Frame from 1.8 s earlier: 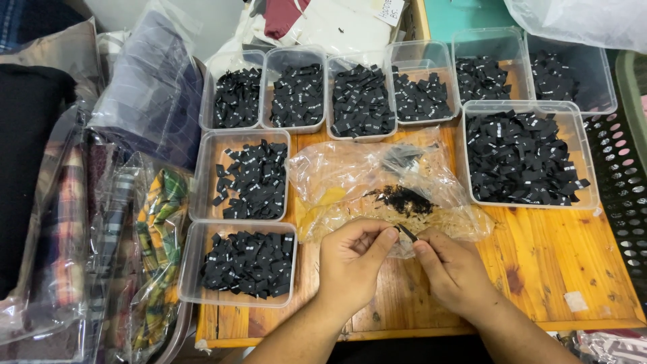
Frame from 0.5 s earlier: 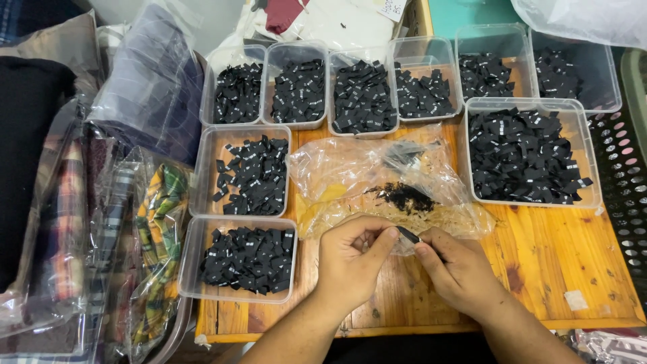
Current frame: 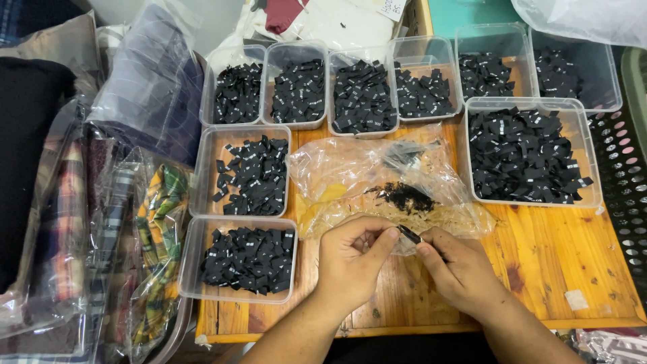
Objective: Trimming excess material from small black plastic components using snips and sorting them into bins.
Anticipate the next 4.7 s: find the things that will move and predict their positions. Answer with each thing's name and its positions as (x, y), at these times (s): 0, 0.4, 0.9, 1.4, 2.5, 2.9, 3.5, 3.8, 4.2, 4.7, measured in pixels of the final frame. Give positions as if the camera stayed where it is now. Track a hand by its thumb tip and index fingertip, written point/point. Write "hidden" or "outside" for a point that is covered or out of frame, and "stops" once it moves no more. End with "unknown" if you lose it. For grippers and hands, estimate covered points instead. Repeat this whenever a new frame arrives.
black metal thread snips: (416, 239) (414, 239) (442, 236) (444, 237) (458, 229) (456, 231) (455, 230) (450, 235) (452, 232) (463, 225)
small black label: (399, 229) (400, 230) (399, 233) (404, 235) (422, 243) (416, 242) (412, 236) (414, 244) (416, 244) (419, 237)
left hand: (397, 232)/(397, 229) (397, 234)/(398, 232) (406, 241)/(409, 226) (404, 244)/(405, 214) (408, 247)/(419, 225) (412, 240)/(421, 237) (411, 242)/(413, 242) (411, 248)/(415, 251) (406, 241)/(417, 246) (398, 239)/(413, 243)
right hand: (421, 246)/(420, 255) (420, 246)/(421, 257) (429, 241)/(426, 234) (421, 242)/(419, 243) (433, 238)/(431, 245) (429, 234)/(425, 240) (432, 239)/(428, 231) (426, 246)/(421, 241) (428, 242)/(428, 248) (437, 232)/(434, 239)

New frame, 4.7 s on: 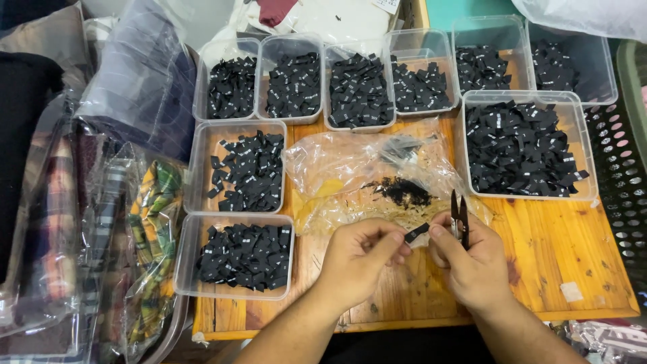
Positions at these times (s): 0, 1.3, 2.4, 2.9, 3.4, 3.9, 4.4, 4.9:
black metal thread snips: (460, 219) (458, 110) (558, 137) (533, 140) (564, 141) (444, 208) (446, 216) (440, 225)
small black label: (417, 233) (418, 135) hidden hidden hidden hidden hidden hidden
small black label: hidden hidden hidden hidden (525, 145) (404, 226) stops
left hand: (396, 234)/(410, 238) (350, 217)/(384, 228) (369, 224)/(395, 234) (375, 226)/(400, 236) (389, 227)/(401, 225) (412, 233)/(408, 218) (404, 232)/(406, 221) (401, 229)/(404, 224)
right hand: (434, 227)/(431, 234) (435, 120)/(442, 140) (544, 147)/(539, 138) (535, 152)/(527, 127) (528, 154)/(527, 154) (419, 224)/(416, 223) (422, 229)/(418, 224) (426, 229)/(417, 229)

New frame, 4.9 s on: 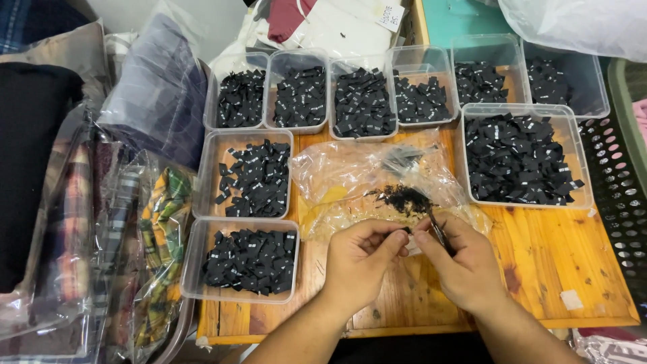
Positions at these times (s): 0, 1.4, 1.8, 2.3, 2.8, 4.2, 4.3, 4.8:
black metal thread snips: (440, 233) (406, 236) (406, 236) (406, 237) (404, 235) (410, 233) (411, 230) (416, 235)
small black label: (406, 231) (396, 228) (397, 228) (396, 227) (396, 223) (398, 224) (398, 224) (392, 221)
left hand: (402, 236)/(405, 231) (396, 231)/(398, 229) (396, 232)/(398, 230) (396, 231)/(398, 228) (395, 228)/(396, 226) (398, 229)/(400, 229) (397, 229)/(400, 228) (391, 229)/(393, 219)
right hand: (426, 236)/(418, 236) (414, 248)/(405, 248) (415, 249)/(407, 249) (413, 249)/(407, 251) (412, 246)/(407, 252) (419, 239)/(416, 262) (420, 238)/(420, 265) (426, 240)/(426, 271)

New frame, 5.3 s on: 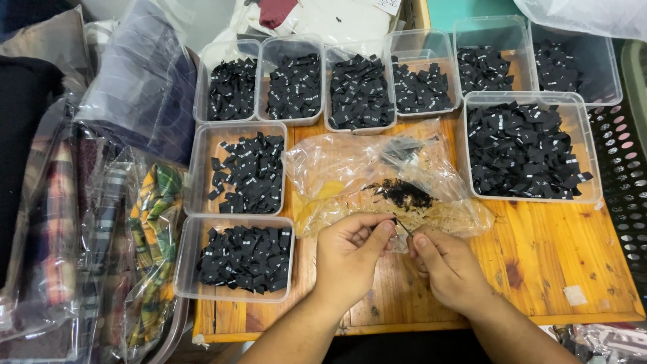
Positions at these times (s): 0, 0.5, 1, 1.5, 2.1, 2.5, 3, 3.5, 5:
black metal thread snips: (408, 233) (408, 232) (432, 244) (428, 240) (432, 237) (439, 225) (436, 233) (430, 232) (424, 234)
small black label: (393, 220) (393, 222) (390, 232) (392, 233) (396, 245) (404, 228) (398, 239) (399, 242) (391, 221)
left hand: (391, 227)/(393, 219) (393, 228)/(393, 219) (398, 233)/(404, 225) (403, 240)/(402, 205) (405, 250)/(409, 204) (407, 239)/(404, 225) (407, 245)/(401, 248) (404, 250)/(403, 248) (390, 228)/(391, 212)
right hand: (418, 238)/(415, 262) (416, 237)/(418, 263) (415, 244)/(412, 227) (413, 243)/(406, 221) (415, 242)/(410, 240) (420, 232)/(415, 234) (413, 240)/(409, 231) (409, 240)/(407, 239) (430, 242)/(409, 238)

